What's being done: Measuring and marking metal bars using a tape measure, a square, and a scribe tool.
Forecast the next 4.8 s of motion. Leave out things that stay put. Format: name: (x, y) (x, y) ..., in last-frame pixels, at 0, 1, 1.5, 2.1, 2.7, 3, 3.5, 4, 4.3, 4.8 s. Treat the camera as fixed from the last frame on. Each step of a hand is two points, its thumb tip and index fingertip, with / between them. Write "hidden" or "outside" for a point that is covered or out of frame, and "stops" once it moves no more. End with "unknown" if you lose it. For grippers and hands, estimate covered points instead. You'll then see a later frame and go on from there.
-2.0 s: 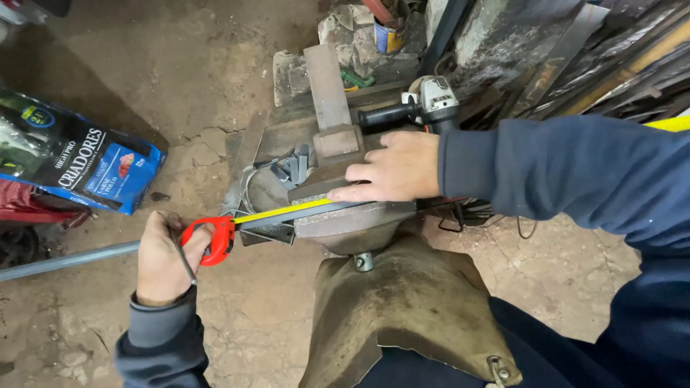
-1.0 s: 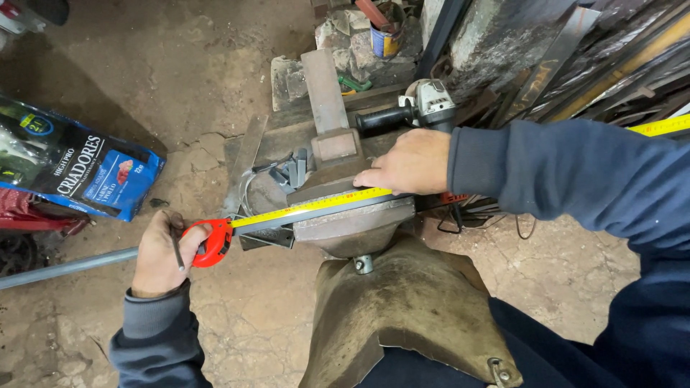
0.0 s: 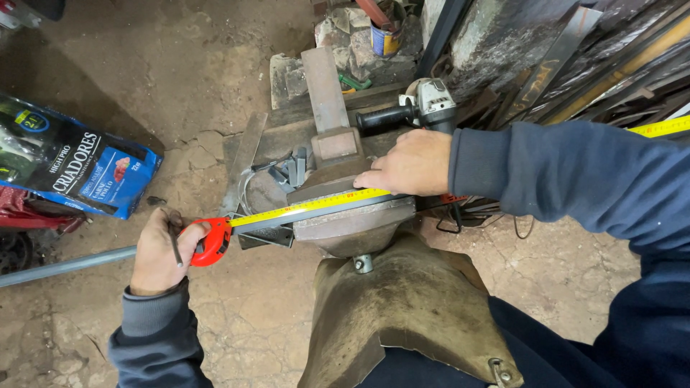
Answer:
red tape measure with yellow blade: (208, 240) (178, 252) (214, 248) (231, 249) stops
thin metal scribe: (175, 246) (145, 252) (192, 255) (217, 282) (287, 280) (311, 278) (316, 272) (318, 272) (318, 273) (327, 274)
left hand: (200, 226)/(183, 230) (171, 235)/(158, 238) (215, 236)/(198, 237) (226, 242)/(201, 236) (328, 252)/(327, 240) (339, 233)/(332, 224) (340, 227)/(333, 218) (340, 225)/(333, 216) (341, 226)/(334, 217) (344, 222)/(338, 216)
right hand: (387, 184)/(358, 180) (330, 215)/(316, 215) (333, 213)/(310, 223) (321, 222)/(336, 203) (335, 212)/(312, 223) (339, 207)/(312, 219) stops

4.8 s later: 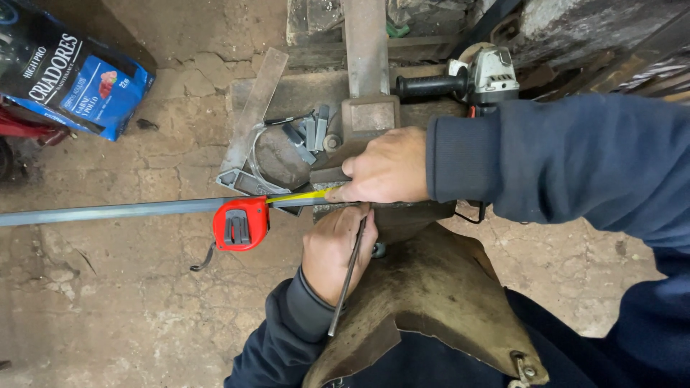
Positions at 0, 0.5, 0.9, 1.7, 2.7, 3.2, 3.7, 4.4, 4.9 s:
red tape measure with yellow blade: (240, 224) (242, 225) (242, 224) (243, 225) (242, 225) (253, 223) (238, 227) (200, 239) (160, 245)
thin metal scribe: (348, 274) (345, 275) (345, 272) (338, 271) (325, 299) (258, 255) (236, 251) (198, 260) (160, 261)
left hand: (374, 216)/(368, 209) (372, 219)/(368, 205) (372, 219)/(368, 206) (371, 219)/(365, 208) (348, 245)/(348, 231) (274, 230)/(238, 217) (255, 232)/(220, 227) (222, 241)/(181, 238) (184, 246)/(149, 226)
right hand: (362, 198)/(327, 203) (361, 197)/(329, 202) (362, 197)/(329, 202) (366, 199)/(331, 204) (363, 199)/(334, 200) (364, 195)/(335, 204) (404, 193)/(366, 164) (412, 208)/(370, 167) (379, 204)/(348, 194)

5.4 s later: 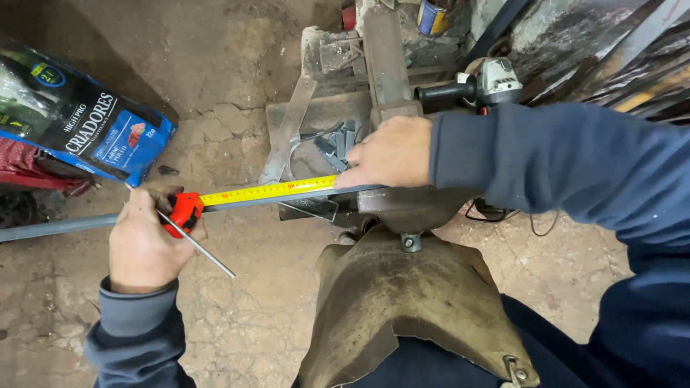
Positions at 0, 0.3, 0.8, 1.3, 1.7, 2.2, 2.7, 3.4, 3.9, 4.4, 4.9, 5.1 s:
red tape measure with yellow blade: (184, 212) (189, 211) (239, 212) (240, 211) (244, 212) (235, 215) (233, 223) stops
thin metal scribe: (185, 235) (190, 231) (237, 227) (237, 226) (241, 226) (230, 275) (329, 267) (342, 259) (343, 259) (346, 257) (339, 264) (341, 262)
left hand: (202, 219)/(170, 197) (205, 217)/(169, 201) (256, 222)/(221, 204) (255, 221)/(223, 203) (263, 230)/(229, 204) (267, 238)/(222, 220) (361, 220)/(354, 208) (368, 210)/(361, 203) (368, 207)/(361, 200) (370, 202)/(362, 199) (366, 208)/(359, 202) (367, 207)/(361, 200)
right hand: (367, 181)/(338, 189) (358, 187)/(329, 196) (354, 187)/(317, 198) (355, 189)/(318, 200) (356, 185)/(317, 199) (350, 192)/(321, 198) (353, 191)/(317, 201) stops

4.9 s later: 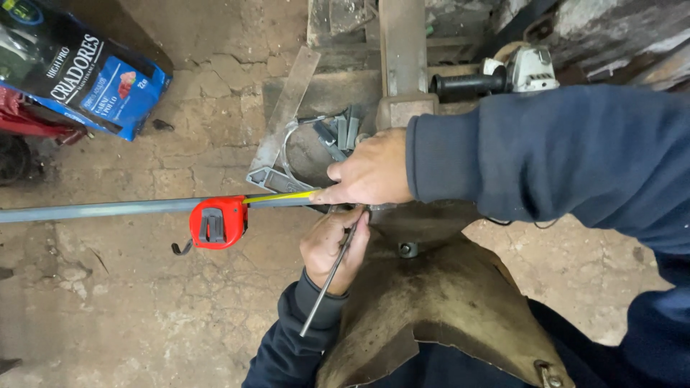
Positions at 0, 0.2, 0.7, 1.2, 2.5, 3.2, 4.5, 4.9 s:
red tape measure with yellow blade: (218, 223) (217, 224) (219, 224) (244, 228) (311, 209) (343, 304) (331, 195) (341, 182)
thin metal scribe: (330, 277) (332, 276) (347, 280) (347, 278) (314, 282) (300, 384) (208, 206) hidden
left hand: (365, 216)/(357, 210) (366, 217)/(360, 209) (372, 217)/(365, 211) (372, 215)/(361, 220) (328, 236)/(288, 238) (332, 339)/(299, 331) (214, 191)/(208, 186) (222, 179)/(216, 179)
right hand: (354, 199)/(313, 205) (355, 198)/(311, 205) (354, 198)/(313, 205) (356, 197)/(314, 203) (346, 211)/(324, 212) (407, 316)/(394, 300) (312, 207)/(323, 196) (318, 209)/(346, 208)

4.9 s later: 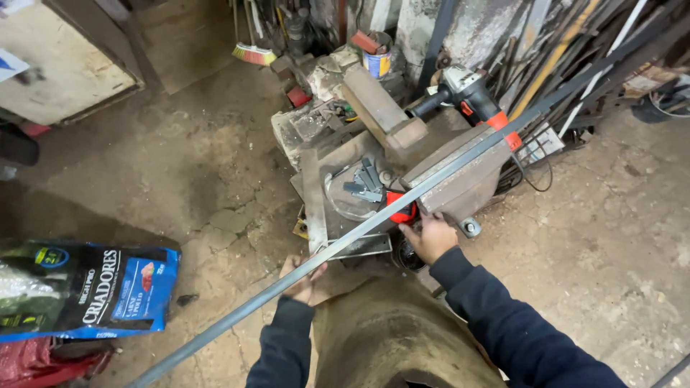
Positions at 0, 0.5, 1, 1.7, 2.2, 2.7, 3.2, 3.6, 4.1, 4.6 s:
thin metal scribe: hidden hidden hidden (565, 166) (606, 133) (676, 107) (675, 116) outside outside outside
metal try square: (314, 205) (307, 283) (532, 257) outside outside (672, 30) (649, 63) (585, 123) (589, 138) (592, 138)
left hand: (305, 258)/(300, 262) (323, 320)/(320, 309) unknown
right hand: (400, 229)/(419, 218) (393, 305)/(386, 286) outside outside outside outside outside outside outside outside

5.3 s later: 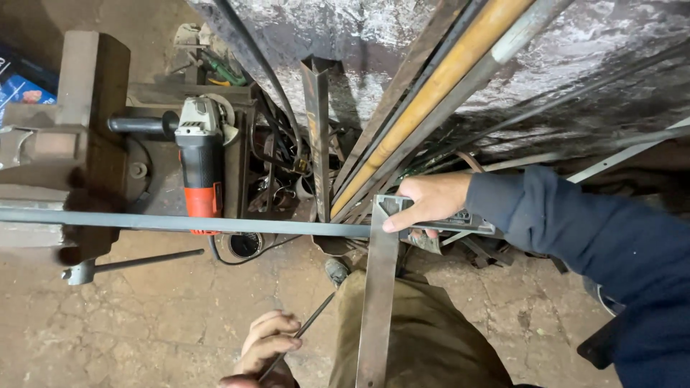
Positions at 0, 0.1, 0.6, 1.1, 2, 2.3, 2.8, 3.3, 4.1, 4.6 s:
thin metal scribe: (298, 335) (299, 327) (316, 320) (307, 322) (297, 334) (296, 332) (292, 330) (290, 330) (293, 324) (295, 312)
left hand: (231, 376)/(293, 345) (247, 374)/(284, 358) (236, 365)/(292, 356) (224, 366)/(295, 345) (235, 361)/(301, 342) (233, 359)/(299, 339) (229, 358)/(295, 339) (227, 355)/(294, 337) (232, 347)/(297, 332) (226, 360)/(297, 325)
right hand: (387, 228)/(404, 228) (388, 230)/(406, 230) (391, 233)/(403, 232) (388, 230)/(392, 227) (387, 240)/(386, 234) (381, 238)/(384, 232) (385, 237)/(385, 232) (392, 239)/(393, 232) stops

